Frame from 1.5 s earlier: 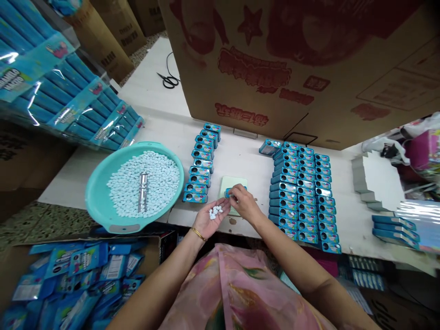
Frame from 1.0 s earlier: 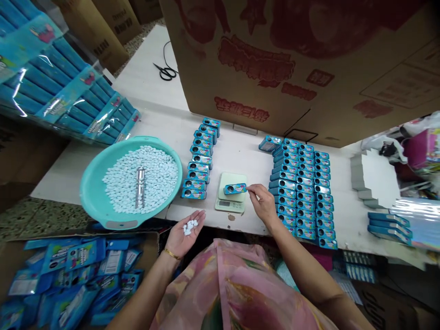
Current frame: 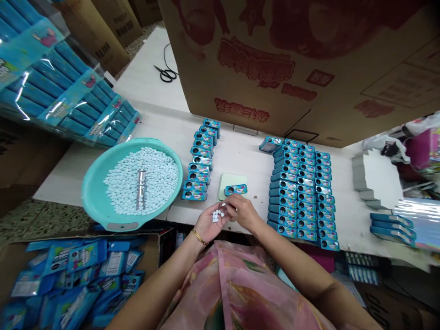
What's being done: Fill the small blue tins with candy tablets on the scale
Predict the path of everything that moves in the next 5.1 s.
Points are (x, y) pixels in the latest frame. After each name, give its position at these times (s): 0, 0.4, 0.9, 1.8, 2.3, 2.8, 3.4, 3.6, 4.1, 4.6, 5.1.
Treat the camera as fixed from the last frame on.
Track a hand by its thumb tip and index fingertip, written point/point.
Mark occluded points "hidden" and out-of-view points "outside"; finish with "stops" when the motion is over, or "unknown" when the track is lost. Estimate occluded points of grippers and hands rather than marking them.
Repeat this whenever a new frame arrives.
handful of white candy tablets: (217, 215) (211, 219) (206, 230) (209, 231) (209, 239) (214, 225) hidden hidden hidden hidden hidden
left hand: (220, 204)/(223, 203) (214, 209)/(220, 206) (210, 219)/(216, 216) (215, 219)/(222, 216) (212, 217)/(225, 216) (216, 211)/(223, 212) (212, 215)/(223, 214) (211, 217)/(225, 215) (213, 216)/(221, 216) (229, 195)/(232, 189) (177, 184)/(173, 178)
right hand: (227, 205)/(222, 204) (232, 192)/(227, 187) (228, 220)/(221, 216) (233, 194)/(228, 193) (214, 238)/(207, 233) (225, 213)/(220, 212) (214, 237)/(208, 235) (214, 236)/(209, 235) (221, 223)/(215, 224) (238, 198)/(232, 196) (257, 213)/(252, 211)

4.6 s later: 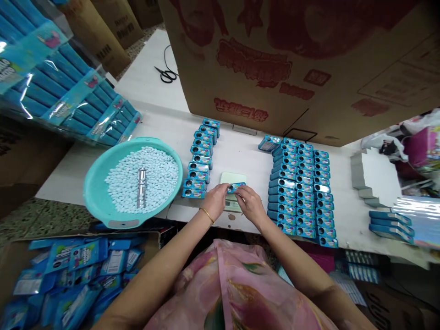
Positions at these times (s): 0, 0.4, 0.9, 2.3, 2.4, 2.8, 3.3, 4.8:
handful of white candy tablets: hidden hidden hidden (202, 222) (205, 222) (212, 217) (202, 221) (193, 231)
left hand: (228, 193)/(231, 187) (177, 182)/(173, 176) unknown
right hand: (237, 195)/(232, 193) (256, 210)/(251, 208) (253, 212)/(247, 209) (209, 224)/(205, 224) (211, 224)/(207, 225) (223, 211)/(219, 211) (243, 193)/(238, 191) (269, 142)/(269, 131)

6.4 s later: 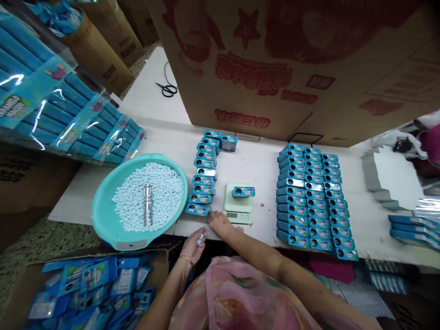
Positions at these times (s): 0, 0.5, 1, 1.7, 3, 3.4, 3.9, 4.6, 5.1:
handful of white candy tablets: (201, 239) (208, 235) (217, 249) (228, 201) (230, 197) (229, 205) (228, 216) hidden hidden
left hand: (203, 232)/(203, 228) (212, 227)/(214, 224) (220, 237)/(221, 237) (231, 193)/(232, 191) (229, 187)/(235, 186) (219, 228)/(228, 224) (229, 211)/(232, 209) (232, 191)/(233, 183) (178, 202)/(171, 194)
right hand: (213, 220)/(212, 221) (240, 199)/(235, 196) (224, 247)/(220, 243) (239, 193)/(235, 192) (241, 199)/(235, 193) (223, 242)/(219, 239) (229, 217)/(225, 216) (253, 195)/(247, 193) (263, 222)/(258, 220)

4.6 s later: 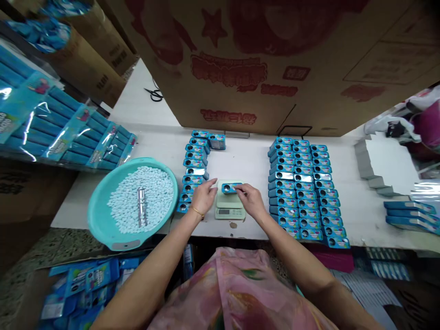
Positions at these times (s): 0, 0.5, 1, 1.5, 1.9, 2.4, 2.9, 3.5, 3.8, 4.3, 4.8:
handful of white candy tablets: hidden hidden hidden (136, 208) (187, 234) (202, 226) (204, 224) (190, 242) (198, 235) (208, 225) (206, 227)
left hand: (217, 188)/(219, 181) (169, 203)/(162, 195) (155, 197)/(153, 198) (136, 199)/(138, 201) (189, 224)/(193, 214) (203, 215)/(207, 210) (203, 215)/(207, 212) (190, 234)/(194, 227) (199, 227)/(203, 221) (209, 215)/(215, 209) (206, 218)/(212, 212)
right hand: (239, 191)/(233, 189) (250, 216)/(246, 215) (241, 223)/(236, 222) (225, 226)/(219, 226) (190, 238)/(184, 230) (209, 222)/(204, 221) (228, 189)/(222, 186) (248, 194)/(247, 184) (226, 210)/(222, 200) (215, 223)/(212, 221) (225, 209)/(218, 206)

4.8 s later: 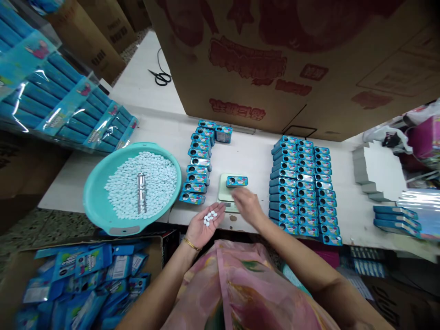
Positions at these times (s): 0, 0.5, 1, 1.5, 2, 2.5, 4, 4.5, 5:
small blue tin: (237, 182) (237, 182) (237, 182) (237, 182) (231, 165) (222, 141) stops
handful of white candy tablets: (210, 217) (210, 239) (209, 219) (188, 235) (183, 238) (182, 242) (204, 238) (211, 227) hidden
left hand: (210, 208)/(217, 203) (215, 225)/(219, 226) (212, 208)/(219, 204) (191, 224)/(196, 217) (185, 226)/(190, 219) (185, 230)/(188, 221) (201, 218)/(213, 213) (207, 213)/(215, 213) (217, 184)/(219, 184)
right hand: (231, 201)/(224, 197) (215, 244)/(211, 235) (234, 184)/(229, 182) (252, 189)/(252, 179) (234, 169)/(233, 159) (235, 149)/(232, 140) (207, 237)/(202, 235) (213, 228)/(206, 229) (235, 186)/(229, 184)

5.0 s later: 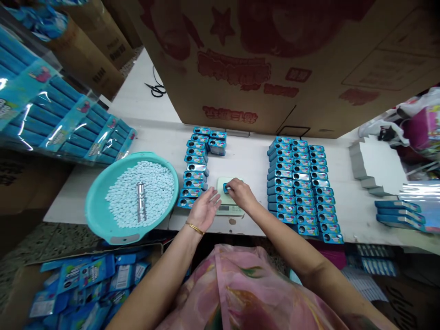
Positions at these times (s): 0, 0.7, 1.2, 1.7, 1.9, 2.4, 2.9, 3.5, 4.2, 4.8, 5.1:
small blue tin: (230, 188) (230, 188) (230, 188) (230, 188) (230, 188) (230, 188) (230, 188) (230, 188) (218, 161) (215, 151) (215, 151)
handful of white candy tablets: hidden hidden (136, 207) (199, 217) (199, 233) (210, 213) (205, 222) (209, 234) (190, 233) (198, 228) (203, 232)
left hand: (211, 188)/(214, 188) (170, 198)/(167, 194) (129, 199)/(129, 203) (194, 211)/(198, 207) (200, 223)/(207, 215) (208, 205)/(212, 202) (205, 215)/(210, 210) (214, 221)/(216, 221) (190, 224)/(194, 217) (200, 220)/(205, 215) (206, 222)/(210, 219)
right hand: (231, 189)/(225, 188) (251, 202)/(245, 201) (234, 189)/(225, 186) (208, 223)/(203, 217) (206, 233)/(201, 229) (217, 209)/(213, 208) (229, 211)/(223, 208) (218, 229)/(213, 230) (223, 165)/(220, 157) (284, 218)/(281, 211) (285, 223)/(279, 221)

